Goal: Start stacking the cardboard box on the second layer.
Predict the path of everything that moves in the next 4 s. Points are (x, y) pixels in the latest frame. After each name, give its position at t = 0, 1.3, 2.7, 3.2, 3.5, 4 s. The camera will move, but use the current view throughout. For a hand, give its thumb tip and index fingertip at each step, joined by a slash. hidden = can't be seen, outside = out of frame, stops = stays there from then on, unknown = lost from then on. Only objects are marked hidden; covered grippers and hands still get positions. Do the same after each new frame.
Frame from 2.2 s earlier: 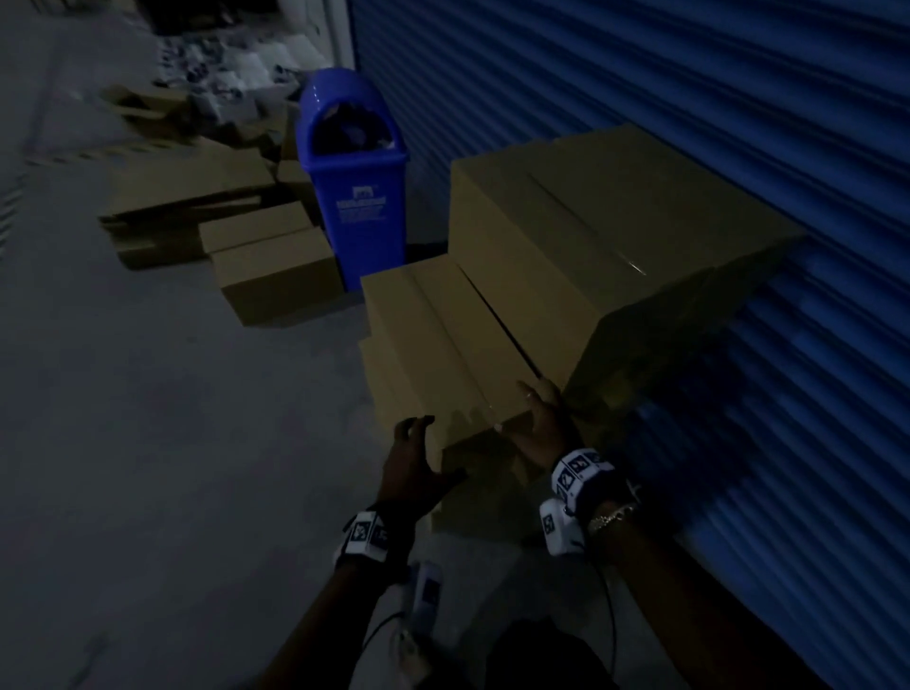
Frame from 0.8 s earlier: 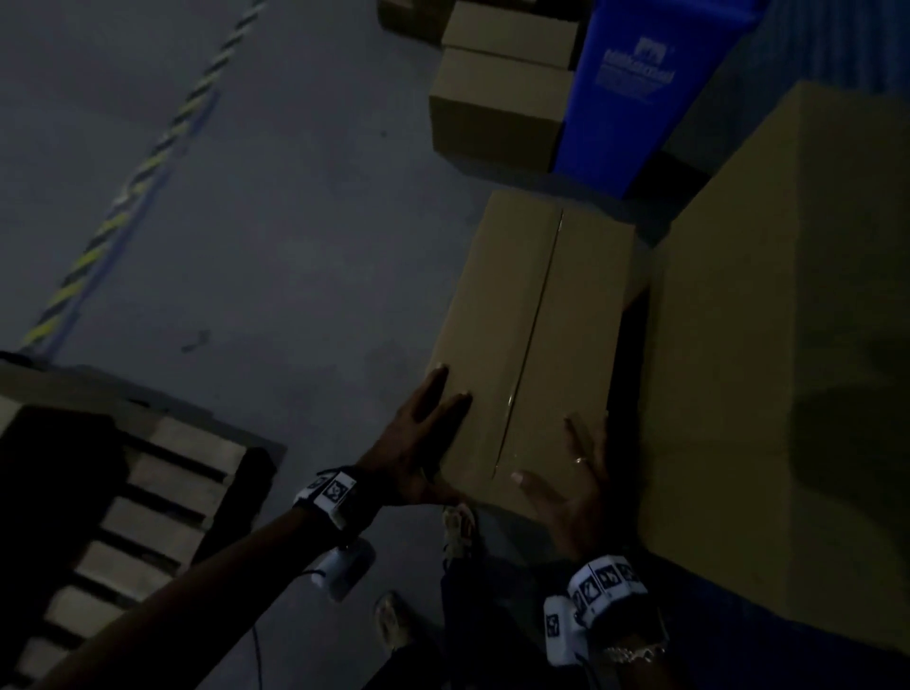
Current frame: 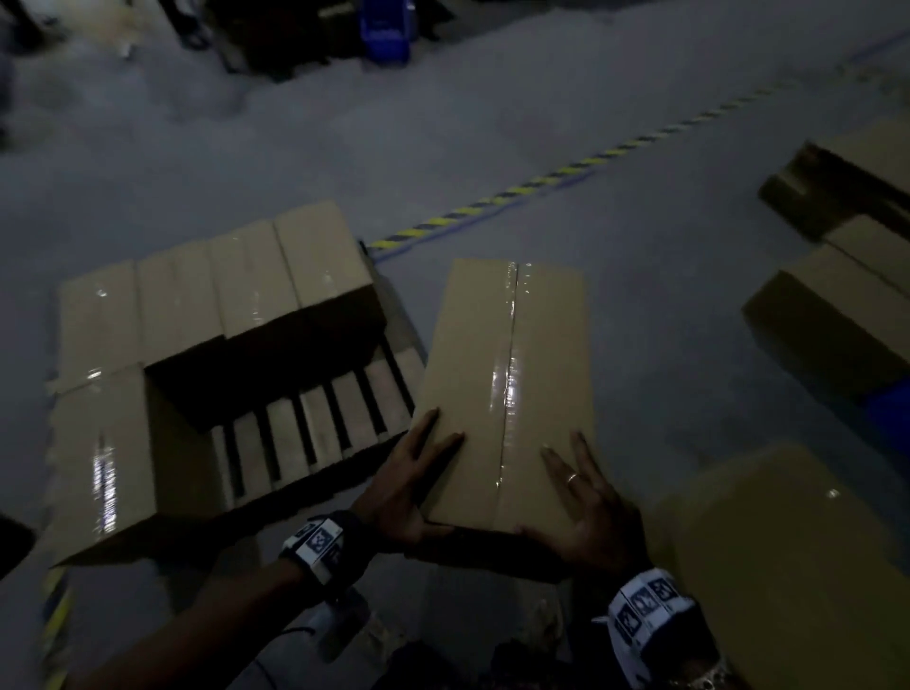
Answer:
taped cardboard box: (508, 398) (119, 394) (194, 430) (199, 427) (195, 422) (197, 417)
left hand: (463, 528)/(458, 430) (131, 487)/(109, 443) (185, 535)/(176, 488) (176, 546)/(173, 495) (170, 540)/(170, 491) (176, 536)/(171, 492)
right hand: (517, 532)/(544, 447) (147, 460)/(171, 408) (229, 504)/(222, 459) (242, 499)/(226, 463) (247, 486)/(227, 459) (246, 484)/(225, 456)

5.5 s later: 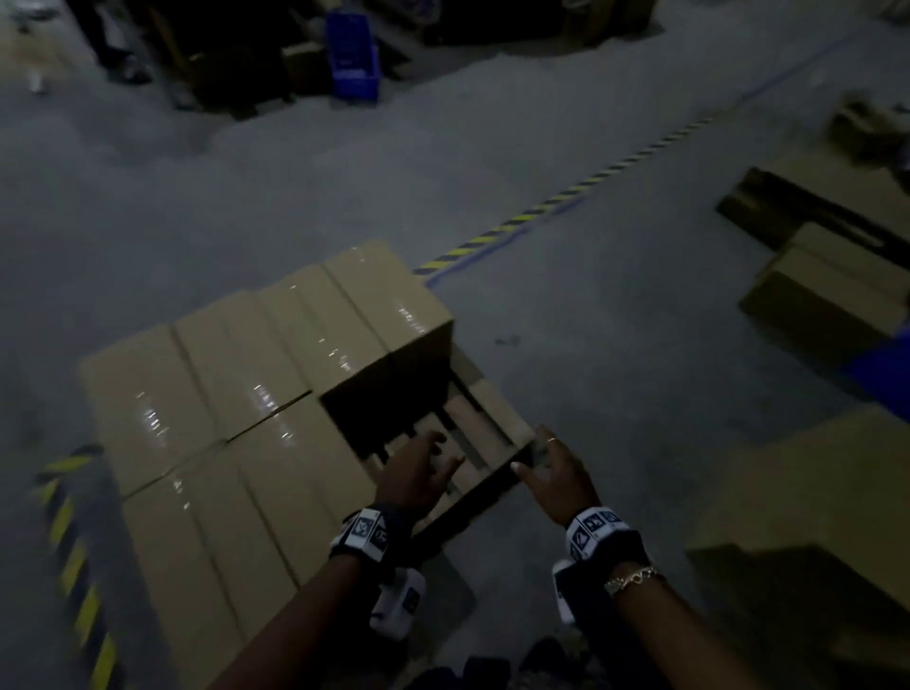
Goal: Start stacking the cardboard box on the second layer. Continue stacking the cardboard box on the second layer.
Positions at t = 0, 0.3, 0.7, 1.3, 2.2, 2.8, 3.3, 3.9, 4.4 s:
taped cardboard box: (725, 505) (725, 505) (725, 505) (725, 505) (875, 505) (858, 496) (866, 500) (863, 483) (848, 436)
left hand: (462, 459)/(447, 443) (640, 444)/(618, 421) (867, 507)/(842, 480) outside (899, 570)/(872, 521) (883, 541)/(850, 496) (867, 536)/(849, 484) (897, 516)/(875, 465) outside/(889, 438)
right hand: (514, 464)/(538, 427) (678, 470)/(706, 443) (868, 522)/(889, 513) outside outside (902, 562)/outside (884, 557)/outside outside outside

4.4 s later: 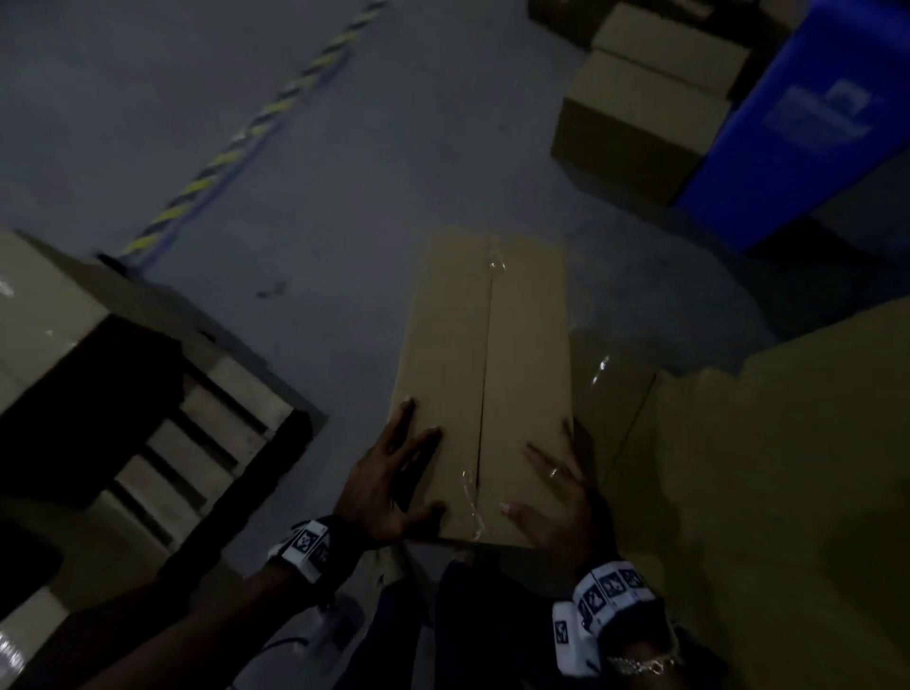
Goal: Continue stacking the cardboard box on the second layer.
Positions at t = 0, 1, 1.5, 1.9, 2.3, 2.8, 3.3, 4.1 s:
taped cardboard box: (485, 384) outside outside outside outside (27, 513) (36, 512) (26, 506)
left hand: (447, 502)/(438, 425) outside outside outside (28, 632)/outside (112, 620)/(70, 576) (104, 635)/(67, 577) (92, 630)/(52, 579)
right hand: (505, 509)/(523, 448) outside outside outside (39, 555)/(23, 509) (127, 549)/(102, 515) (167, 543)/(108, 519) (169, 524)/(111, 523)

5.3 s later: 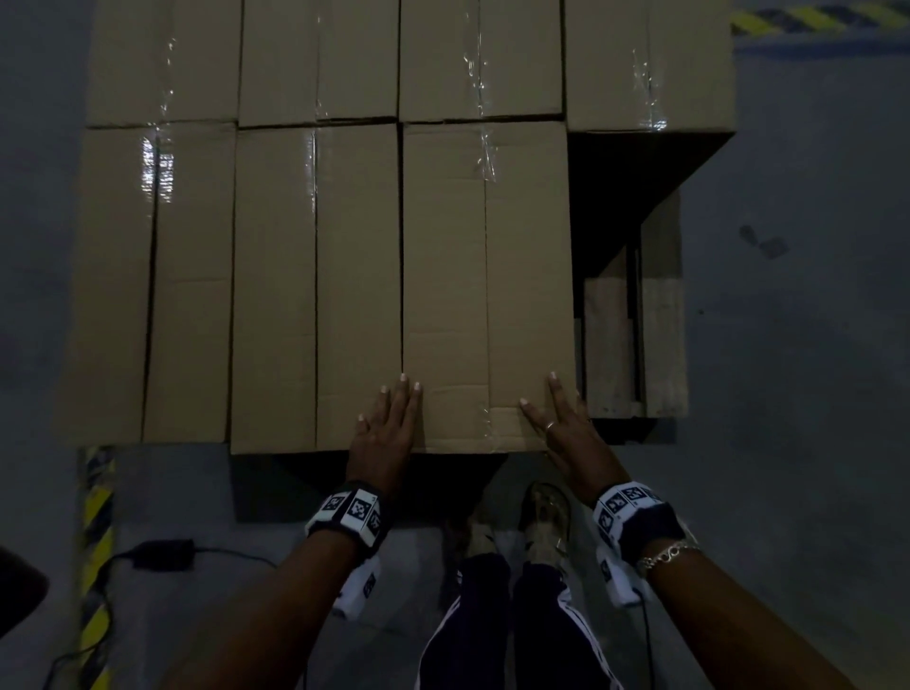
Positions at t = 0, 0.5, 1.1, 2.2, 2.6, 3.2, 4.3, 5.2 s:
left hand: (387, 466)/(410, 396) (456, 485)/(449, 421) outside/(639, 537) unknown
right hand: (562, 446)/(522, 399) (561, 484)/(559, 429) (745, 649)/(741, 515) unknown

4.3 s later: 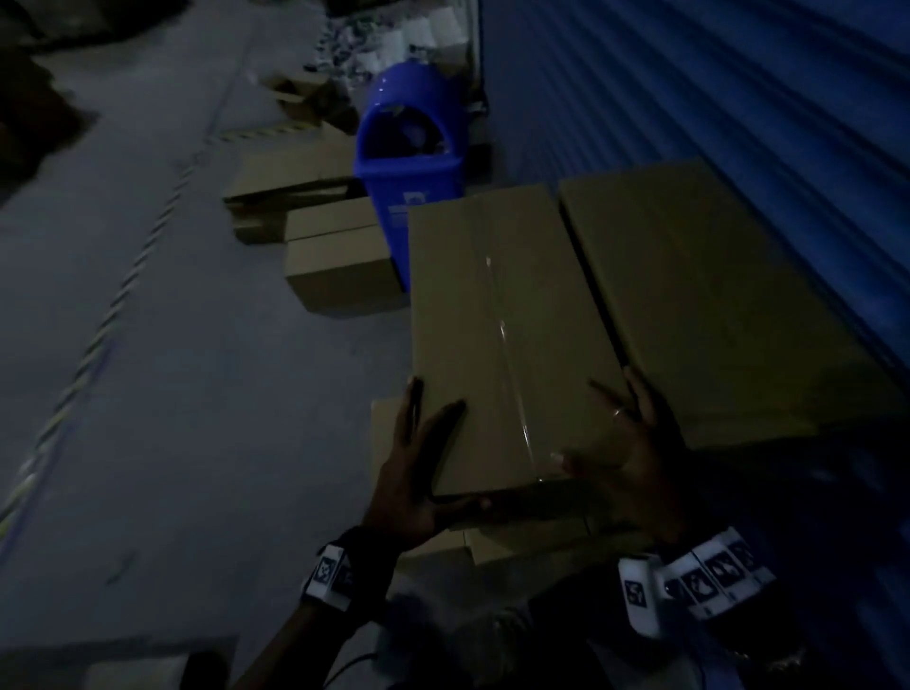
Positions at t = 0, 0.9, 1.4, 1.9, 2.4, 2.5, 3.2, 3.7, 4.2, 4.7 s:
taped cardboard box: (505, 339) (374, 343) (141, 502) outside outside outside outside outside outside outside
left hand: (492, 495)/(459, 404) (374, 543)/(301, 444) outside/(24, 681) outside outside outside outside outside outside outside
right hand: (549, 463)/(584, 390) (442, 492)/(441, 403) (214, 620)/(179, 539) outside outside unknown

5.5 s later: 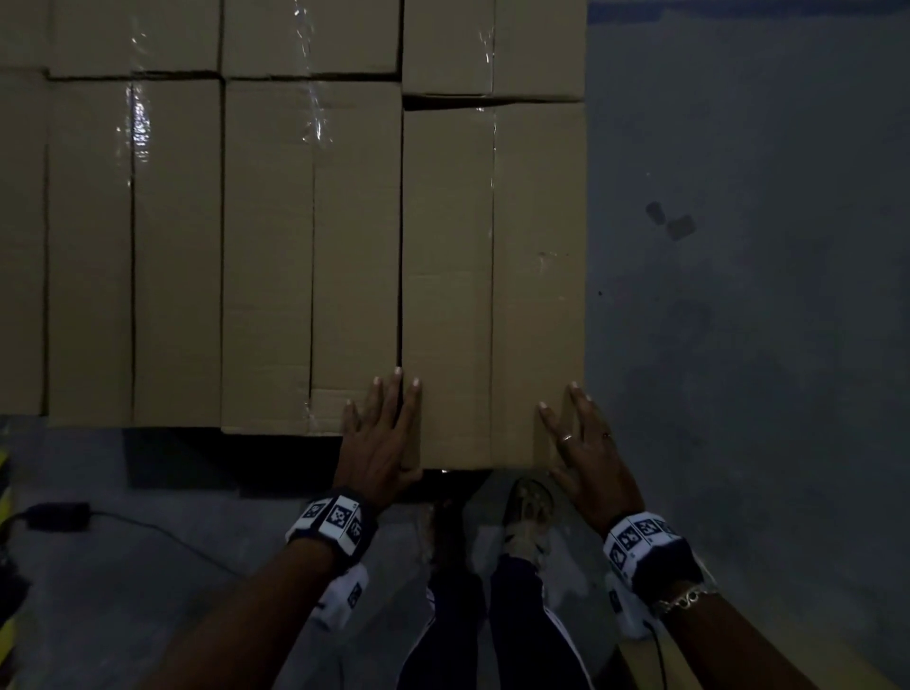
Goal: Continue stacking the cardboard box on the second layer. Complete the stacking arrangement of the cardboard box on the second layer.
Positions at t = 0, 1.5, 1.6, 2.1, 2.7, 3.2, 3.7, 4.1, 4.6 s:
taped cardboard box: (492, 285) (492, 268) (492, 268) (491, 273) (511, 286) (511, 286) (511, 286) hidden hidden
left hand: (420, 487)/(411, 384) (415, 445)/(408, 368) (414, 443)/(408, 367) (438, 444)/(407, 384) outside/(412, 637) unknown
right hand: (558, 470)/(546, 403) (555, 446)/(539, 392) (557, 444)/(541, 391) (535, 447)/(546, 396) outside/(599, 587) unknown

